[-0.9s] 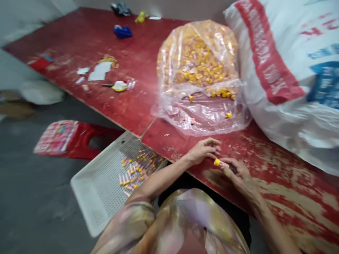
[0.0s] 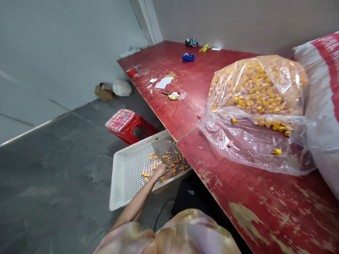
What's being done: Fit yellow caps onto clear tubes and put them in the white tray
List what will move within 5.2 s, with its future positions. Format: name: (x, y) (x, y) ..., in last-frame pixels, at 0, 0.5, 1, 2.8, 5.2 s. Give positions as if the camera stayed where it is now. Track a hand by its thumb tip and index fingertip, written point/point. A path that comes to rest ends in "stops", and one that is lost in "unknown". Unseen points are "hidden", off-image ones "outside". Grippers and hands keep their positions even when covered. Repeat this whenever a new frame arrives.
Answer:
yellow cap with pink applicator: (234, 121) (232, 120) (240, 140) (235, 204) hidden
left hand: (175, 167)/(168, 171) (238, 124)/(233, 127) (250, 141)/(247, 141) (253, 174)/(266, 203) unknown

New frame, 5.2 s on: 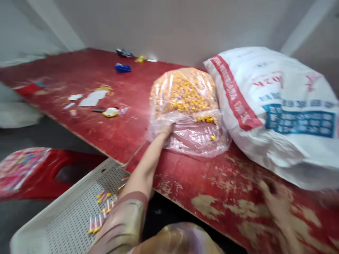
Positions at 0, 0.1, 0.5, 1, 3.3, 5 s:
yellow cap with pink applicator: hidden hidden (208, 162) (215, 178) hidden hidden
clear tube: hidden (250, 177) (227, 173) (224, 182) hidden hidden
right hand: (258, 182)/(257, 178) (249, 180)/(249, 175) (225, 176)/(225, 171) (223, 186)/(219, 180) (262, 191)/(264, 187) unknown

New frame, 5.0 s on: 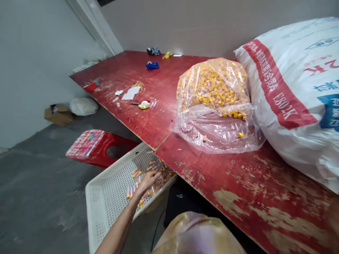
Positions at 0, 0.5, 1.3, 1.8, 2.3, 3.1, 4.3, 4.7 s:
yellow cap with pink applicator: hidden hidden (233, 156) (243, 175) (246, 189) hidden hidden hidden
clear tube: hidden hidden (285, 181) (271, 185) (257, 195) hidden hidden hidden
left hand: (163, 172)/(158, 180) (191, 134)/(191, 138) (232, 153)/(232, 150) (248, 176)/(244, 170) (250, 184)/(248, 182) (189, 172)/(190, 177) unknown

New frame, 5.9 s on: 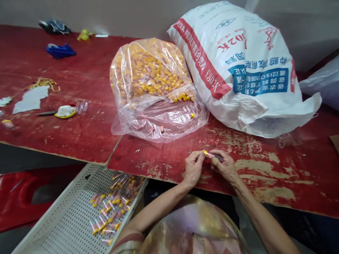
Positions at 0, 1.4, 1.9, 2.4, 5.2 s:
left hand: (204, 154)/(207, 154) (116, 194)/(114, 199) (150, 114)/(150, 114) (144, 100)/(151, 106) (150, 114)/(148, 114)

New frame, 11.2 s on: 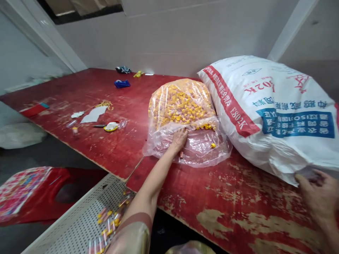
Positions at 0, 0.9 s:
clear tube: (310, 174) (220, 179)
left hand: (184, 135)/(188, 133) (210, 170)/(209, 172)
right hand: (293, 169)/(305, 169) (218, 182)/(216, 173)

